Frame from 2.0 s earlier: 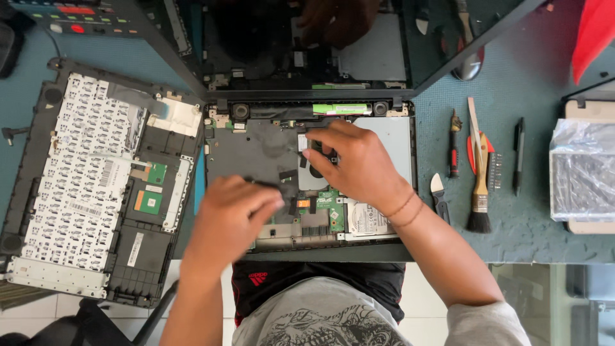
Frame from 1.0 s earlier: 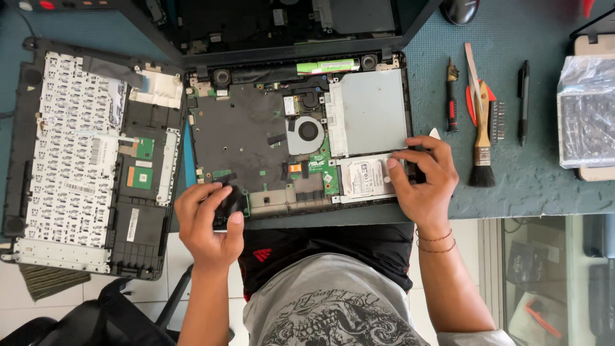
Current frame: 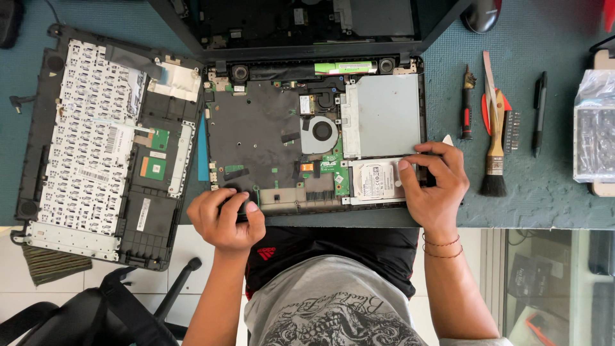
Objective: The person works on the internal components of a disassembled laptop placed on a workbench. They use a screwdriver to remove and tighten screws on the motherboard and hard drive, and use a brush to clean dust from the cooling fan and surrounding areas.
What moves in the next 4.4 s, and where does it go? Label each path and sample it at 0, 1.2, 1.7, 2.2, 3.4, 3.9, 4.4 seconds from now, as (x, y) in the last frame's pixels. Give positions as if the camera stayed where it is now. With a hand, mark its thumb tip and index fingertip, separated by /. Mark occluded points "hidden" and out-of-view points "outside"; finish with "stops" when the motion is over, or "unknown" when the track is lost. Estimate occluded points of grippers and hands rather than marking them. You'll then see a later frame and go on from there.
left hand: (250, 203)/(247, 199) (251, 201)/(248, 197) (252, 204)/(250, 200) (252, 199)/(254, 194) (354, 203)/(344, 188) (365, 214)/(351, 177) (367, 217)/(352, 177)
right hand: (405, 159)/(407, 160) (404, 157)/(406, 156) (405, 154)/(406, 154) (404, 156)/(407, 154) (408, 160)/(407, 160) (431, 154)/(436, 154) (446, 153)/(454, 143)

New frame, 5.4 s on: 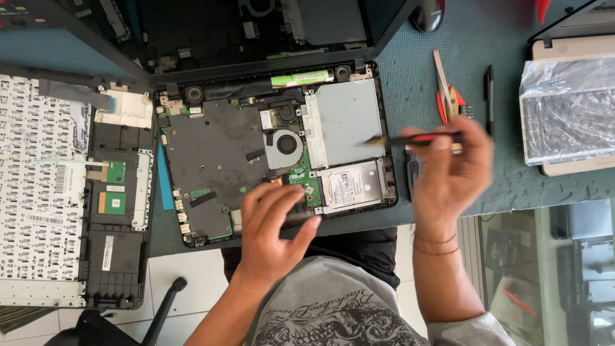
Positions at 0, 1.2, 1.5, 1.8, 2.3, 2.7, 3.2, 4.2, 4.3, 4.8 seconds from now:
black and red screwdriver: (415, 140) (366, 153) (414, 136) (362, 154) (336, 160) (326, 167) (317, 171) (316, 169) (319, 171) (313, 176)
left hand: (317, 218)/(304, 195) (318, 197)/(303, 183) (313, 198)/(300, 186) (331, 207)/(318, 189) (324, 206)/(310, 190) (327, 204)/(309, 186) stops
right hand: (444, 138)/(451, 124) (359, 159)/(398, 118) (409, 135)/(456, 97) (355, 162)/(385, 120) (330, 164)/(339, 134) (320, 170)/(319, 147) (320, 174)/(310, 161) (318, 171)/(307, 159) (323, 172)/(304, 159) (313, 178)/(303, 169)

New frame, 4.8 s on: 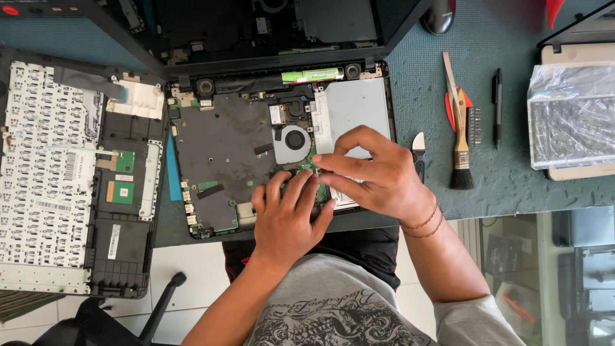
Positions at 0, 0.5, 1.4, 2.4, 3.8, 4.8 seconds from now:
right hand: (325, 172)/(317, 162) (326, 164)/(318, 156) (331, 168)/(323, 158) (331, 164)/(319, 147) (326, 159)/(314, 143) (335, 166)/(326, 160)

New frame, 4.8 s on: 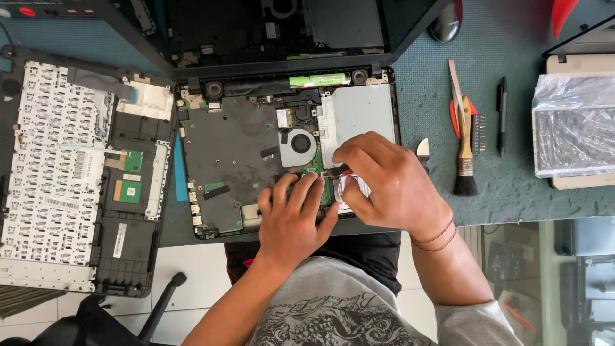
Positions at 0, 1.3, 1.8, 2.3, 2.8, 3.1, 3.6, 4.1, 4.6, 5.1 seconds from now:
black and red screwdriver: (338, 172) (368, 173) (366, 179) (364, 195) (366, 196) (365, 198) (360, 201) (356, 200) (352, 205) (349, 203)
left hand: (341, 201)/(320, 182) (327, 197)/(325, 195) (332, 200)/(332, 198) (338, 204)/(340, 203) (338, 205)/(331, 194) (338, 209)/(332, 201) (331, 210)/(329, 207) (321, 208)/(327, 207) (324, 218)/(328, 213) (322, 213)/(335, 201)
right hand: (341, 169)/(333, 163) (376, 157)/(384, 162) (367, 172)/(382, 172) (359, 196)/(376, 193) (369, 194)/(385, 194) (362, 196)/(378, 193) (354, 197)/(370, 195) (350, 195)/(365, 193) (353, 201)/(366, 198) (354, 202)/(368, 200)

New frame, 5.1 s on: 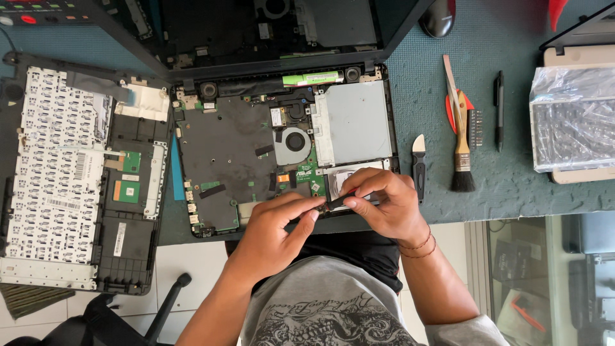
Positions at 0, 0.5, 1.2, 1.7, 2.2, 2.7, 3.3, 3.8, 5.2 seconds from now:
black and red screwdriver: (341, 200) (340, 199) (336, 192) (340, 191) (328, 196) (325, 200) (326, 204) (326, 203) (402, 134)
left hand: (314, 210)/(327, 198) (313, 207)/(325, 200) (316, 201)/(321, 197) (310, 199)/(308, 177) (319, 202)/(305, 173) (324, 201)/(316, 176) (326, 206)/(324, 180) (322, 205)/(328, 177) (179, 178)/(170, 165)
right hand: (346, 199)/(360, 197) (342, 198)/(355, 197) (338, 193)/(349, 193) (337, 195)/(352, 188) (334, 198)/(327, 187) (332, 184)/(329, 175) (331, 187)/(331, 175) (333, 179)/(331, 176) (415, 104)/(413, 102)

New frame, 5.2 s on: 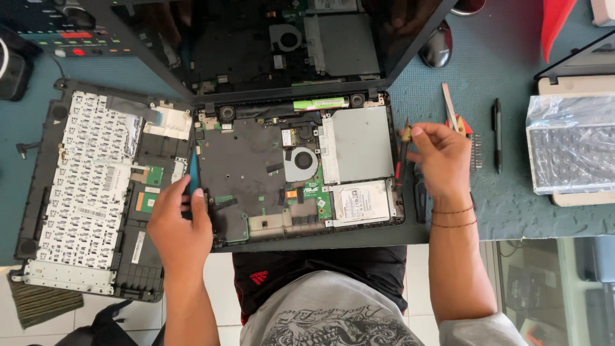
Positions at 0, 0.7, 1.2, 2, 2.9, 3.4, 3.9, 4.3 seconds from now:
black and red screwdriver: (403, 154) (395, 169) (396, 166) (416, 133) hidden hidden hidden hidden
open disassembled laptop with screen: (296, 142) (296, 142) (296, 142) (296, 142) (289, 145) (293, 155) stops
left hand: (195, 191)/(187, 179) (198, 194)/(191, 179) (201, 198)/(195, 182) (186, 121)/(177, 101) (193, 124)/(188, 115) (206, 134)/(189, 127) (211, 132)/(190, 126) (224, 130)/(187, 124)
right hand: (414, 126)/(412, 125) (407, 145)/(406, 143) (406, 142)/(405, 140) (423, 101)/(423, 109) (383, 97)/(387, 87) (387, 108)/(389, 97) (389, 114)/(394, 101) (387, 115)/(392, 102)

